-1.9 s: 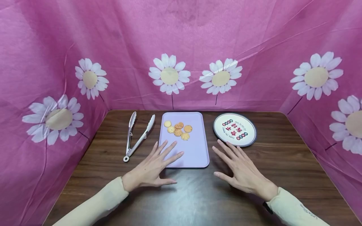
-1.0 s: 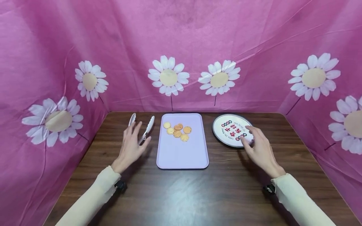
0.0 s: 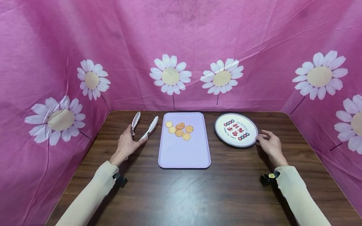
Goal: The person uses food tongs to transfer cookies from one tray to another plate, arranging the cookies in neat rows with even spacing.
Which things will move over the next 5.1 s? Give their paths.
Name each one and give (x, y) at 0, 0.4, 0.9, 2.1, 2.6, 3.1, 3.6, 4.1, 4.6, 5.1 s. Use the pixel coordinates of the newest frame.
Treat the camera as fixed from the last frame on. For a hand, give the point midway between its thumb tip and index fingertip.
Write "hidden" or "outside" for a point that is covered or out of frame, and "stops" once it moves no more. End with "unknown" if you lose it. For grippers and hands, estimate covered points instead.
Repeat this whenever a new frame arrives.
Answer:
white and steel food tongs: (140, 133) (141, 133) (141, 133) (152, 131) (160, 132) (165, 135) (162, 137) stops
left hand: (140, 133) (141, 132) (143, 130) (155, 130) (163, 132) (167, 136) (164, 139) stops

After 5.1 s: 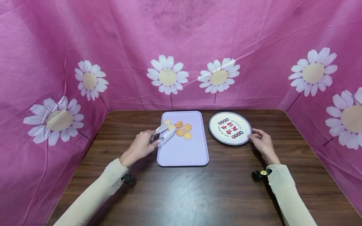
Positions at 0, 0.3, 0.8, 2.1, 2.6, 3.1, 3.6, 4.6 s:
white and steel food tongs: (159, 136) (159, 134) (167, 133) (210, 127) (217, 129) (220, 129) (219, 129) (179, 121)
pale round cookie: (171, 128) (172, 126) (180, 123) (223, 120) (230, 122) (232, 123) stops
left hand: (161, 140) (161, 138) (169, 135) (212, 129) (221, 130) (222, 132) (222, 132) (183, 124)

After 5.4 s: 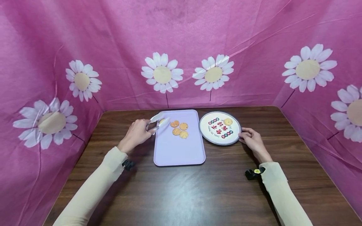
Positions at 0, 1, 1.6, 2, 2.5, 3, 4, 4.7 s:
white and steel food tongs: (154, 126) (155, 128) (156, 128) (157, 128) (157, 128) (169, 125) (211, 130) (219, 131)
pale round cookie: (162, 121) (164, 121) (165, 122) (166, 122) (168, 120) (181, 117) (224, 127) (231, 130)
left hand: (155, 130) (156, 133) (156, 133) (156, 134) (158, 132) (170, 128) (213, 135) (221, 137)

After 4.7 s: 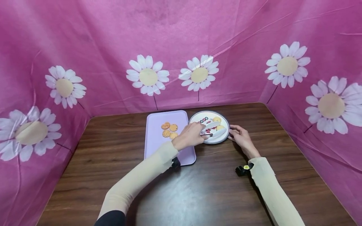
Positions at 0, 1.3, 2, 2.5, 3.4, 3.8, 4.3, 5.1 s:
white and steel food tongs: (208, 131) (200, 129) (170, 125) (157, 128) (152, 130) stops
left hand: (210, 136) (199, 133) (172, 131) (159, 132) (154, 132) (152, 131) (152, 133) (155, 133)

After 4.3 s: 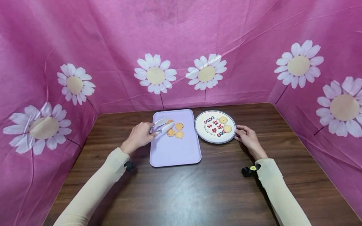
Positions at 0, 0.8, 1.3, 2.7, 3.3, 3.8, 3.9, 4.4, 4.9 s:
white and steel food tongs: (157, 129) (160, 128) (173, 125) (202, 125) (205, 125) (206, 125) (206, 125) (205, 125) (194, 121)
golden-brown round cookie: (170, 122) (170, 118) (184, 115) (210, 118) (213, 119) stops
left hand: (158, 131) (161, 131) (174, 128) (202, 129) (206, 129) (208, 130) (208, 130) (206, 131) (198, 125)

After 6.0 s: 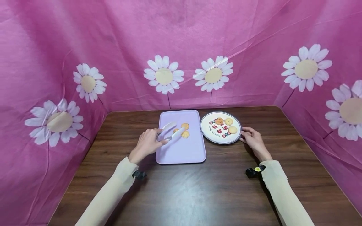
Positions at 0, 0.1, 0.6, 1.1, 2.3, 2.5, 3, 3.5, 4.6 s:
white and steel food tongs: (166, 136) (165, 136) (163, 139) (164, 139) (191, 129) (198, 130) (208, 131) (210, 131) (194, 125)
golden-brown round cookie: (176, 131) (176, 131) (177, 131) (177, 131) (204, 124) (211, 125) (220, 126) stops
left hand: (169, 137) (168, 139) (166, 142) (166, 144) (193, 135) (199, 136) (208, 136) (210, 137) (195, 130)

